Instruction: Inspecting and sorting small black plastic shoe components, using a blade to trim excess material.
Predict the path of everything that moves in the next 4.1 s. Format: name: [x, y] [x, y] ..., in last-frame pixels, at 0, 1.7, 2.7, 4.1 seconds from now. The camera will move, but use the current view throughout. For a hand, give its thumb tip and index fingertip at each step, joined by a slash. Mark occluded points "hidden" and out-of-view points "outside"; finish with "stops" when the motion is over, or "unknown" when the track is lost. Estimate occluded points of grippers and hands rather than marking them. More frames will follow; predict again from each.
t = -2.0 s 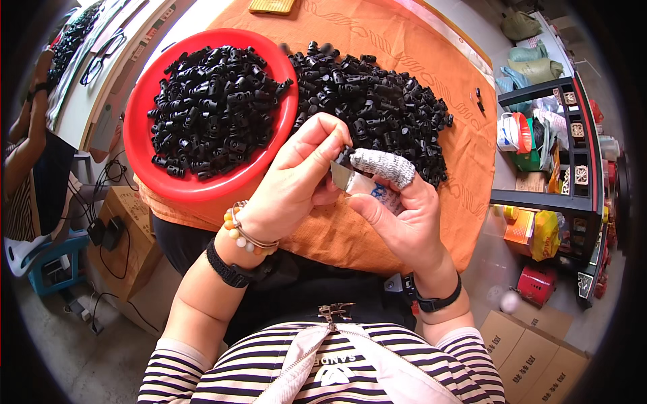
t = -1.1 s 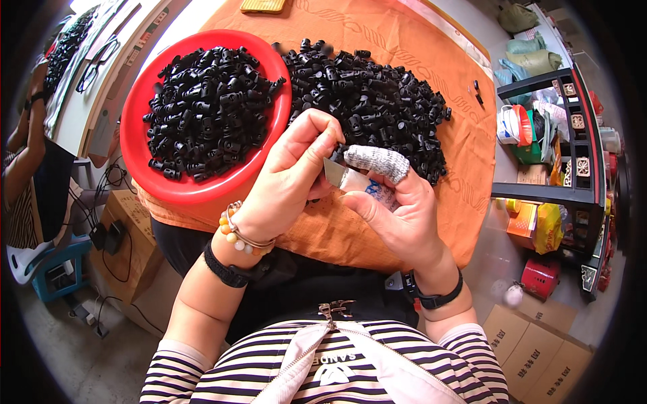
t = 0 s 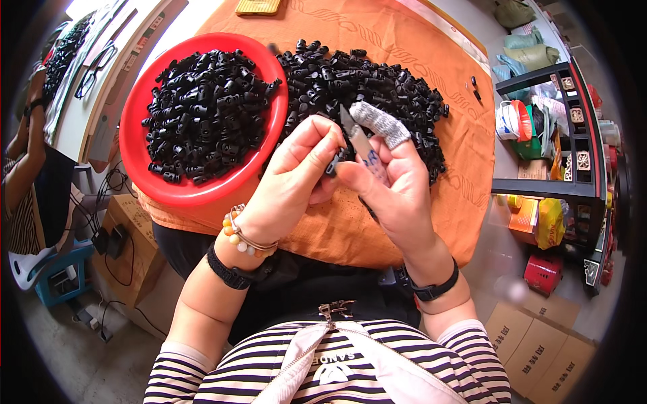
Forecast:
utility blade with white and blue wrapped handle: [363, 146] [408, 157] [358, 176] [359, 181]
small black plastic part: [335, 163] [367, 155] [341, 149] [342, 152]
left hand: [333, 134]/[338, 143] [355, 157]/[366, 151] [328, 140]/[344, 139] [329, 137]/[343, 144]
right hand: [347, 168]/[359, 113] [378, 166]/[408, 110] [353, 191]/[354, 152] [356, 192]/[355, 154]

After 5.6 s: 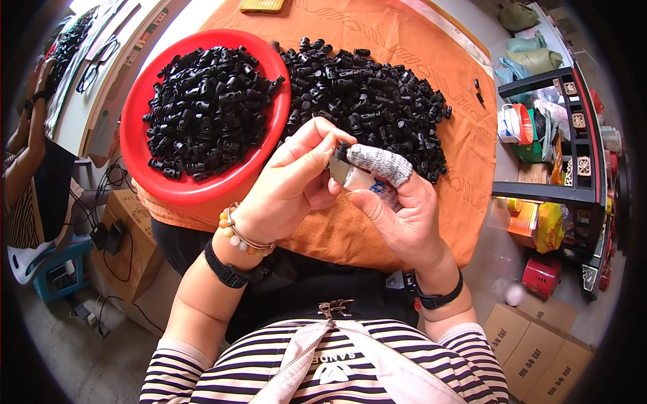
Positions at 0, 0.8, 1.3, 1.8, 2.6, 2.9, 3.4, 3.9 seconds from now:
utility blade with white and blue wrapped handle: [360, 180] [388, 153] [373, 201] [410, 168] [382, 192] [385, 158] [367, 166] [366, 175]
small black plastic part: [343, 151] [309, 127] hidden hidden hidden hidden hidden hidden
small black plastic part: hidden hidden hidden [392, 165] [356, 159] [341, 145] [342, 149] [351, 146]
left hand: [326, 136]/[345, 141] [292, 110]/[317, 113] [191, 83]/[211, 55] [325, 128]/[332, 131] [347, 152]/[361, 138] [331, 137]/[354, 126] [330, 136]/[349, 131] [333, 138]/[351, 138]
right hand: [356, 195]/[357, 154] [381, 172]/[382, 135] [368, 210]/[375, 171] [392, 170]/[400, 147] [365, 186]/[369, 160] [378, 180]/[386, 138] [368, 176]/[369, 141] [360, 184]/[368, 142]

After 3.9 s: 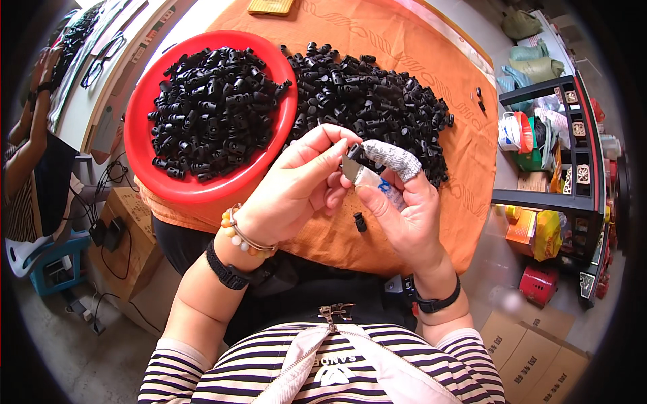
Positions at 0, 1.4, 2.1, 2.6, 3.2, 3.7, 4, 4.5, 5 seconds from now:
utility blade with white and blue wrapped handle: [370, 181] [375, 217] [388, 185] [381, 179] [370, 185] [367, 190] stops
small black plastic part: [360, 222] hidden [366, 182] [353, 164] [349, 157] [350, 160] stops
left hand: [339, 143]/[356, 144] [200, 90]/[211, 69] [358, 162]/[362, 159] [345, 151]/[353, 144] [341, 145]/[345, 148] stops
right hand: [363, 189]/[372, 148] [366, 223]/[364, 181] [368, 197]/[396, 129] [357, 189]/[388, 124] [361, 196]/[365, 161] [361, 202]/[362, 163] [361, 203]/[360, 164] [360, 206]/[363, 160] [362, 205]/[361, 166]

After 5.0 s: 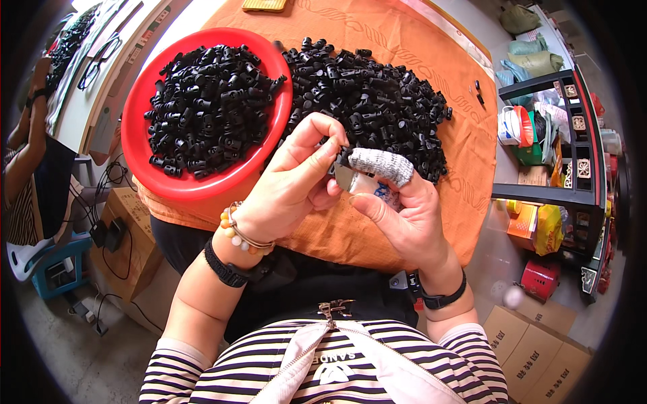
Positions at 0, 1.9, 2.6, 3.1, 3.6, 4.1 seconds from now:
utility blade with white and blue wrapped handle: [364, 185] [395, 150] [348, 173] [351, 174] [365, 145] [401, 152]
small black plastic part: [344, 156] [296, 126] [332, 143] [333, 146] [332, 151] [247, 87]
left hand: [334, 139]/[339, 144] [289, 109]/[301, 104] [319, 127]/[324, 127] [321, 129]/[327, 132] [325, 131]/[330, 132] [230, 87]/[241, 77]
right hand: [358, 199]/[357, 159] [386, 157]/[389, 120] [341, 186]/[345, 145] [347, 188]/[347, 147] [365, 160]/[367, 119] [380, 160]/[391, 120]

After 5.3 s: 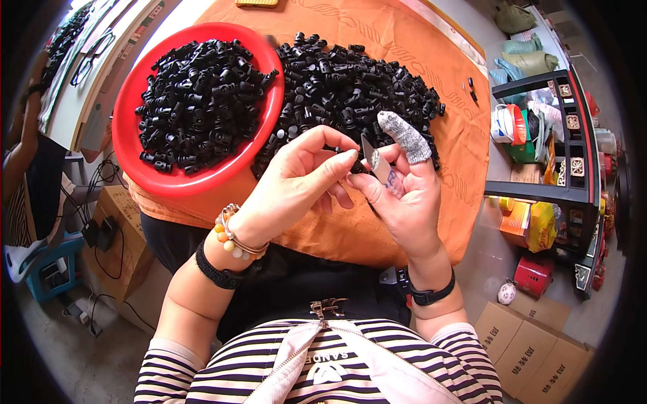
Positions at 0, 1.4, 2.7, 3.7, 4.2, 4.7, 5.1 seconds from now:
utility blade with white and blue wrapped handle: [381, 168] [345, 173] [344, 175] [355, 165] [386, 175] [370, 210] [398, 167]
small black plastic part: [358, 167] [328, 142] [328, 148] [320, 154] [221, 70] hidden hidden
left hand: [350, 154]/[353, 152] [317, 126]/[322, 132] [320, 127]/[324, 138] [316, 129]/[325, 132] [203, 72]/[220, 61] [184, 72]/[228, 50] [339, 143]/[344, 129]
right hand: [361, 177]/[385, 121] [341, 185]/[343, 139] [342, 187]/[347, 143] [350, 180]/[350, 142] [375, 183]/[384, 145] [385, 209]/[369, 175] [376, 181]/[392, 125]

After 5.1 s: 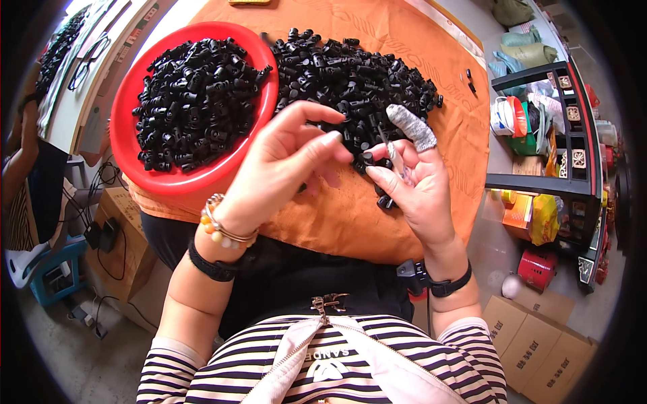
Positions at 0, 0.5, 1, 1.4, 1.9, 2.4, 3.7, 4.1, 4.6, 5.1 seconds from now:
utility blade with white and blue wrapped handle: [396, 160] [382, 139] [347, 168] [345, 171] [344, 172] [342, 171] [350, 166] [403, 176] [380, 192] [370, 191]
small black plastic part: [368, 159] [322, 143] [332, 140] [327, 143] [327, 141] [323, 142] [317, 144] [192, 67] hidden hidden
left hand: [336, 137]/[340, 122] [313, 117]/[330, 127] [319, 119]/[326, 131] [317, 120]/[327, 134] [318, 119]/[326, 131] [314, 123]/[325, 135] [309, 117]/[323, 127] [172, 74]/[184, 61] [207, 77]/[235, 53] [310, 113]/[321, 108]
right hand: [374, 175]/[390, 118] [372, 165]/[381, 108] [342, 182]/[346, 142] [342, 185]/[342, 146] [340, 188]/[344, 143] [342, 185]/[339, 147] [348, 183]/[346, 139] [385, 188]/[394, 145] [390, 196]/[380, 165] [380, 193]/[372, 163]

